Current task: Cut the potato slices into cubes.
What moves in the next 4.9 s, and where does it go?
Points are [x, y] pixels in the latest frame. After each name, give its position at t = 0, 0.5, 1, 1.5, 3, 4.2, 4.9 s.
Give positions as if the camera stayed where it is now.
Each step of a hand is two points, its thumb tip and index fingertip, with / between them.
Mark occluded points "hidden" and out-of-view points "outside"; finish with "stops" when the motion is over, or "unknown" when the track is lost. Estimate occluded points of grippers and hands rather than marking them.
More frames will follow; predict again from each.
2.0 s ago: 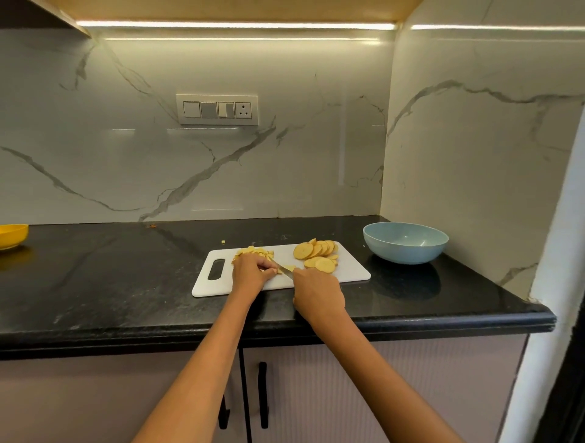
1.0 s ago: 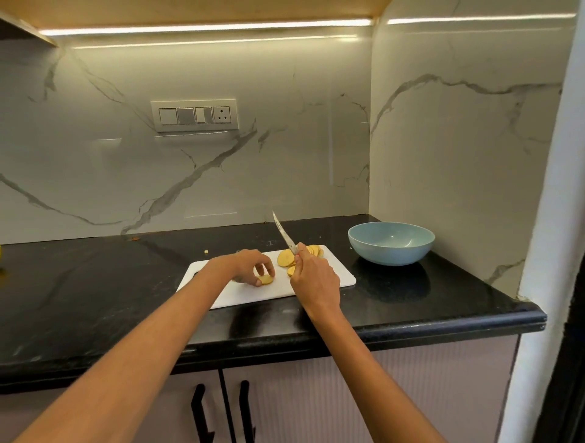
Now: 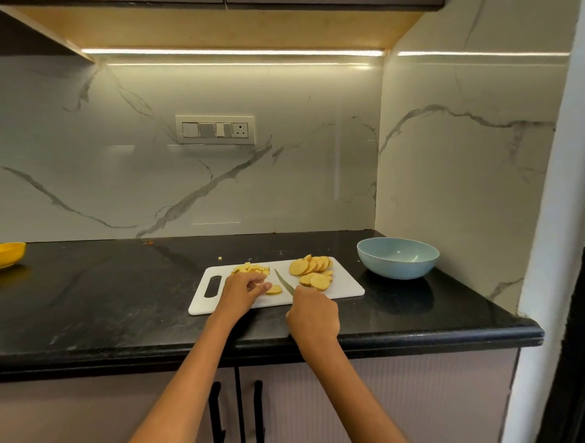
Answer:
red-handled kitchen knife: [290, 288] [282, 293] [278, 292] [275, 292] [287, 258] [305, 220] [314, 220]
potato slice stack: [273, 290] [273, 291] [276, 289] [275, 288] [275, 288] [259, 273] hidden
left hand: [269, 284]/[265, 273] [272, 288]/[274, 285] [271, 289]/[273, 287] [262, 284]/[262, 281] [265, 286]/[264, 284] [268, 270]/[274, 267] [291, 266]/[294, 249]
right hand: [294, 300]/[296, 292] [286, 304]/[288, 295] [281, 307]/[281, 295] [282, 306]/[284, 295] [294, 271]/[298, 248] [309, 231]/[315, 214] [317, 230]/[324, 218]

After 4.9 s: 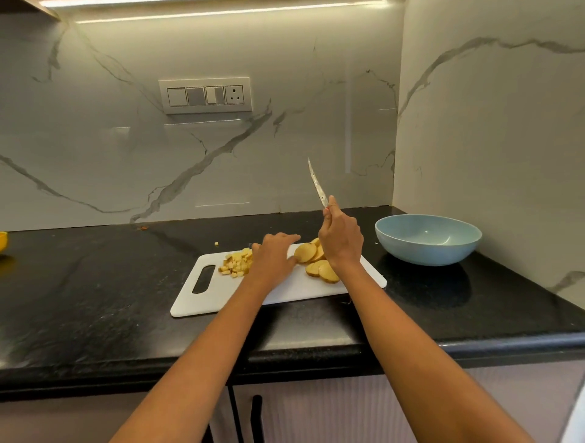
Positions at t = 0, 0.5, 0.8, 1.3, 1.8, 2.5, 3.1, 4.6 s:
red-handled kitchen knife: [323, 196] [324, 195] [319, 195] [302, 226] [291, 274] [291, 286] stops
potato slice stack: [304, 252] [294, 254] [285, 273] [283, 282] stops
left hand: [296, 252]/[299, 231] [288, 238]/[289, 237] [275, 254]/[280, 260] [281, 280]/[296, 263] [279, 276]/[277, 266] [282, 277]/[276, 267] [278, 276]/[276, 270] [271, 274]/[272, 270]
right hand: [327, 208]/[335, 193] [328, 206]/[335, 191] [323, 208]/[330, 192] [312, 232]/[313, 215] [300, 287]/[303, 279] [303, 299]/[300, 288] stops

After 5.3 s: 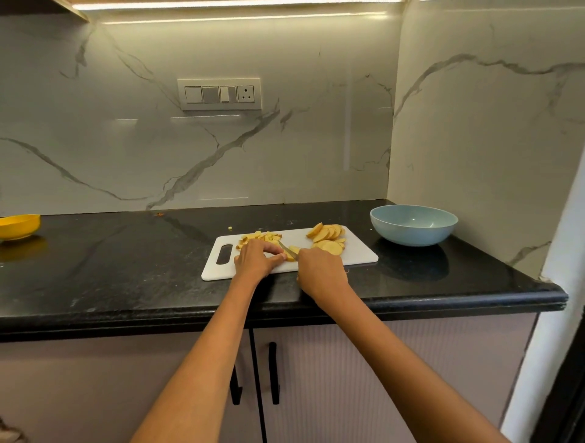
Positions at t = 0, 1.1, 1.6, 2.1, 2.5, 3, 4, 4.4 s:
red-handled kitchen knife: [292, 254] [293, 257] [293, 258] [312, 217] [314, 214] [311, 251] [303, 255] [298, 253]
left hand: [286, 255]/[285, 255] [280, 254]/[283, 252] [281, 254]/[284, 253] [280, 257]/[291, 232] [289, 256]/[302, 248] [293, 258]/[283, 234] [293, 255]/[287, 245] [287, 260]/[288, 271]
right hand: [302, 259]/[301, 255] [303, 266]/[301, 260] [304, 262]/[301, 258] [322, 233]/[321, 210] [322, 226]/[321, 209] [319, 260]/[317, 257] [309, 266]/[309, 260] [305, 256]/[303, 256]

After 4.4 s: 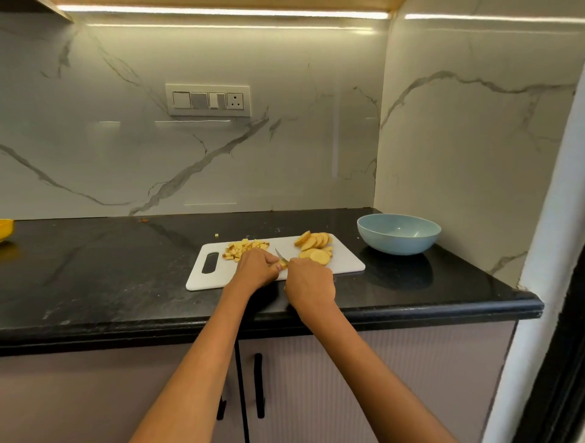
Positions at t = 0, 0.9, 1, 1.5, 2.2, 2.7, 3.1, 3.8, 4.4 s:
left hand: [275, 269]/[275, 279] [274, 261]/[274, 257] [274, 261]/[273, 257] [276, 261]/[276, 260] [269, 262]/[267, 256] stops
right hand: [292, 265]/[291, 264] [296, 275]/[295, 266] [295, 275]/[294, 266] [292, 275]/[290, 271] [292, 279]/[292, 269] [288, 275]/[285, 273] [294, 272]/[291, 266] [290, 277]/[289, 270] [286, 274]/[283, 271]

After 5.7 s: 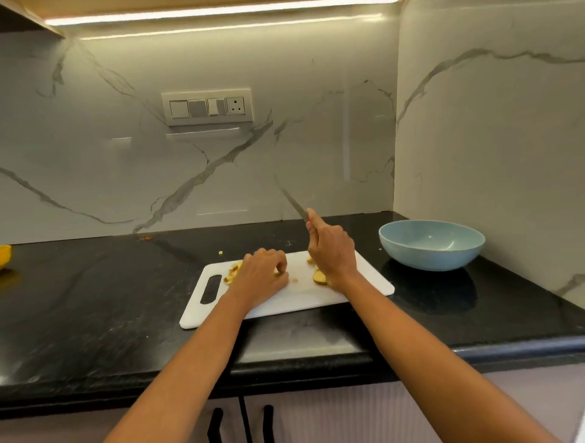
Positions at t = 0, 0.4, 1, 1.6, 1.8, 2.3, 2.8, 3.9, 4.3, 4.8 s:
red-handled kitchen knife: [300, 209] [309, 205] [308, 208] [306, 210] [307, 211] [307, 211] [308, 209] [329, 193] [330, 190] [320, 212]
potato slice stack: [277, 271] [247, 279] hidden hidden hidden hidden hidden hidden hidden hidden
potato slice stack: [336, 283] [336, 283] [336, 283] [336, 283] [336, 283] [336, 283] [336, 283] [336, 278] [331, 269] [291, 287]
left hand: [288, 269]/[284, 268] [256, 269]/[259, 265] [221, 276]/[221, 269] [212, 276]/[218, 267] [217, 276]/[219, 268] [235, 284]/[228, 269] [257, 286]/[255, 273] [346, 291]/[335, 260] [344, 277]/[330, 259] [301, 291]/[288, 264]
right hand: [311, 221]/[310, 203] [318, 220]/[318, 207] [316, 221]/[317, 206] [314, 222]/[314, 211] [315, 223]/[314, 214] [317, 223]/[315, 211] [317, 222]/[316, 211] [334, 208]/[340, 194] [336, 207]/[341, 194] [329, 223]/[330, 210]

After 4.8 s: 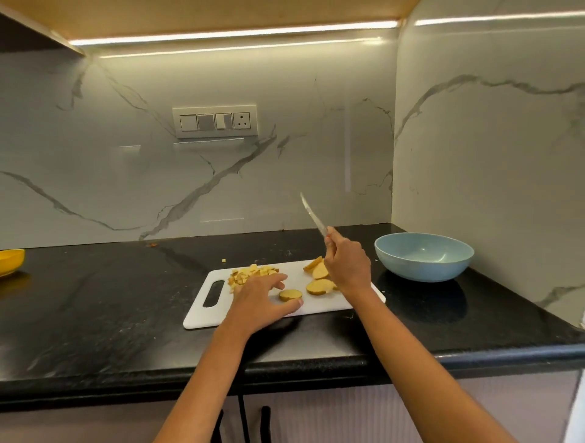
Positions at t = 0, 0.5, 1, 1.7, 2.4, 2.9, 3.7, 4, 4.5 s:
red-handled kitchen knife: [319, 224] [340, 255] [305, 287] [300, 294] [309, 291] [304, 299] [307, 295] [300, 300] [294, 300]
left hand: [299, 298]/[288, 272] [295, 292]/[283, 279] [295, 291]/[292, 290] [296, 293]/[292, 295] [285, 287]/[285, 283] [292, 292]/[288, 290] [280, 287]/[283, 285] [284, 294]/[284, 291] [287, 294]/[287, 294]
right hand: [327, 234]/[329, 222] [341, 269]/[344, 263] [313, 301]/[315, 289] [306, 309]/[309, 300] [316, 313]/[318, 305] [310, 319]/[312, 310] [312, 319]/[315, 307] [307, 320]/[309, 311] [303, 315]/[302, 306]

